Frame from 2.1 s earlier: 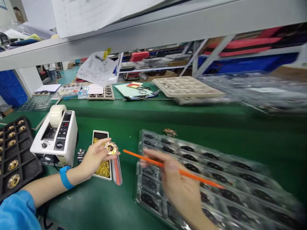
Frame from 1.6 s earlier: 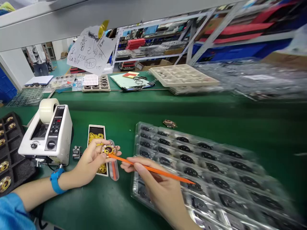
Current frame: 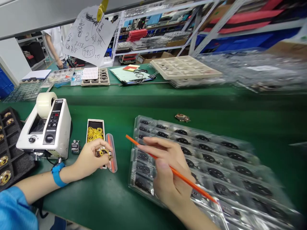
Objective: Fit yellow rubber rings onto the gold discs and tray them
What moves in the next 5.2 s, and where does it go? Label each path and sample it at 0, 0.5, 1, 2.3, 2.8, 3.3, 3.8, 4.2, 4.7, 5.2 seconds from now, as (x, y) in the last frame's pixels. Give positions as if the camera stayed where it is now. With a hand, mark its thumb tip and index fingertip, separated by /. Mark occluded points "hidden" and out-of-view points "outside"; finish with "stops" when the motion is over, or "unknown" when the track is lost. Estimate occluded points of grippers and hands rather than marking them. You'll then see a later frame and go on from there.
gold watch case: (103, 153) (102, 146) (103, 147) (101, 153) (98, 142) (99, 140) (99, 141) (98, 141) (95, 142) (96, 145)
orange plastic stick: (171, 169) (119, 153) (124, 148) (161, 133) (122, 133) (119, 137) (119, 136) (117, 137) (110, 142) (110, 139)
round metal watch back cover: hidden hidden hidden hidden (105, 136) (100, 141) (99, 141) (98, 142) (95, 143) (96, 145)
left hand: (112, 158)/(110, 152) (108, 153)/(108, 139) (104, 153)/(110, 140) (106, 161)/(105, 148) (102, 147)/(103, 134) (102, 147)/(105, 130) (103, 147)/(104, 131) (103, 147)/(103, 133) (100, 142)/(99, 136) (98, 143)/(100, 139)
right hand: (155, 156)/(134, 148) (111, 146)/(107, 148) (109, 148)/(110, 153) (162, 133)/(168, 139) (106, 133)/(109, 142) (103, 139)/(104, 146) (103, 138)/(104, 145) (102, 138)/(103, 145) (100, 141)/(100, 148) (97, 140)/(102, 147)

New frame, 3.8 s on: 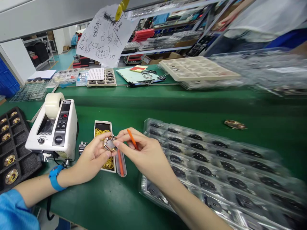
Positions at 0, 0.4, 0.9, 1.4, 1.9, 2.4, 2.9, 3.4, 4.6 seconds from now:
gold watch case: (110, 144) (109, 144) (106, 146) (106, 148) (107, 150) (106, 148) (107, 150) (106, 148) (105, 146)
orange plastic stick: (133, 140) (131, 141) (122, 146) (122, 142) (137, 179) (132, 163) (131, 163) (130, 162) (129, 159)
round metal watch back cover: (111, 144) (109, 145) (106, 146) (106, 148) hidden hidden hidden hidden (105, 145)
left hand: (116, 151)/(116, 134) (116, 151)/(114, 135) (113, 146)/(110, 139) (110, 146)/(111, 142) (111, 148)/(106, 148) (114, 154)/(112, 145) (109, 152)/(113, 147) (113, 151)/(108, 147) (116, 147)/(107, 143)
right hand: (115, 141)/(116, 149) (114, 141)/(115, 149) (111, 144)/(111, 152) (108, 143)/(113, 151) (119, 156)/(111, 159) (114, 149)/(111, 151) (113, 150)/(110, 152) (115, 147)/(114, 151) (113, 149)/(119, 161)

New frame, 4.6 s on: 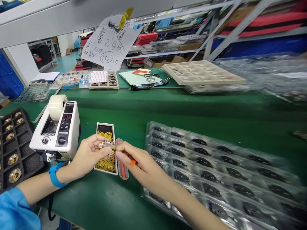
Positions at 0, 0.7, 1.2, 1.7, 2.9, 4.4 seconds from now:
gold watch case: (107, 148) (114, 151) (126, 138) hidden (118, 149) (111, 164)
orange plastic stick: (131, 162) (132, 162) (162, 154) hidden (136, 148) (131, 158)
round metal watch back cover: (107, 146) (118, 142) (124, 139) hidden (118, 150) (110, 166)
left hand: (119, 149)/(110, 145) (109, 154)/(119, 153) (51, 164)/(61, 166) (58, 162)/(61, 169) (116, 151)/(111, 159) (126, 180)/(129, 167)
right hand: (116, 151)/(121, 163) (117, 146)/(121, 164) (129, 151)/(131, 146) unknown

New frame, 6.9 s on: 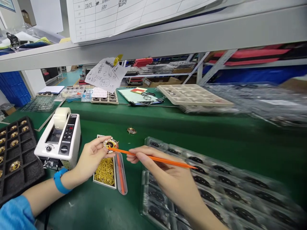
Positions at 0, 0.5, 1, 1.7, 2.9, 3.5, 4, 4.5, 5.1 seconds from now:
gold watch case: (111, 146) (110, 148) (109, 149) (109, 158) (115, 159) (105, 141) (109, 145) (108, 145) (109, 151)
orange plastic stick: (153, 158) (156, 166) (163, 168) (191, 171) (130, 160) (118, 161) (194, 161) (174, 156) (139, 148)
left hand: (114, 147)/(113, 137) (113, 149)/(113, 138) (115, 150)/(112, 137) (119, 158)/(116, 151) (114, 168)/(119, 149) (105, 146)/(102, 132) (106, 144)/(103, 134) (107, 146)/(105, 136) (115, 155)/(116, 139)
right hand: (136, 154)/(129, 157) (139, 163)/(129, 163) (139, 159)/(134, 156) (155, 156)/(144, 154) (119, 157)/(115, 161) (113, 160)/(121, 167) (187, 161)/(192, 166) unknown

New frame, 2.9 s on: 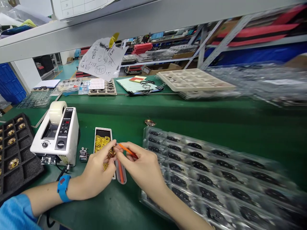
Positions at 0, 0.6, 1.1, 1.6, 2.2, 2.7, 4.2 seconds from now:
gold watch case: (112, 152) (99, 134) (101, 136) (102, 137) (108, 141) (113, 143) (107, 150)
orange plastic stick: (128, 151) (117, 153) (193, 147) (173, 144) (137, 139) (136, 142) (125, 152)
round metal watch back cover: hidden hidden hidden hidden (114, 142) (113, 145) (109, 149)
left hand: (112, 160)/(117, 141) (102, 139)/(98, 124) (103, 137)/(100, 127) (104, 139)/(102, 129) (112, 148)/(112, 131) (113, 151)/(115, 132) (113, 154)/(113, 156)
right hand: (117, 149)/(113, 153) (112, 152)/(120, 158) (186, 148)/(190, 152) unknown

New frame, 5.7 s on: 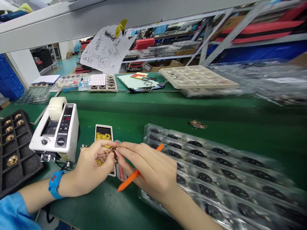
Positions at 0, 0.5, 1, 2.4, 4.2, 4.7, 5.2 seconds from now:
gold watch case: (110, 151) (111, 149) (110, 151) (108, 147) (110, 145) (109, 156) (108, 154)
orange plastic stick: (140, 168) (139, 168) (149, 174) (140, 155) (135, 149) (125, 155) (124, 153)
round metal watch back cover: hidden hidden hidden (108, 146) (109, 145) (109, 156) (107, 154)
left hand: (113, 154)/(116, 147) (114, 153)/(113, 148) (116, 147)/(107, 145) (121, 148)/(112, 150) (59, 162)/(60, 170) (108, 158)/(102, 166) (105, 155)/(100, 164)
right hand: (121, 150)/(115, 154) (120, 148)/(116, 151) (127, 147)/(130, 145) (115, 142)/(124, 163) (116, 148)/(114, 150) (113, 153)/(115, 160) (113, 152)/(113, 160)

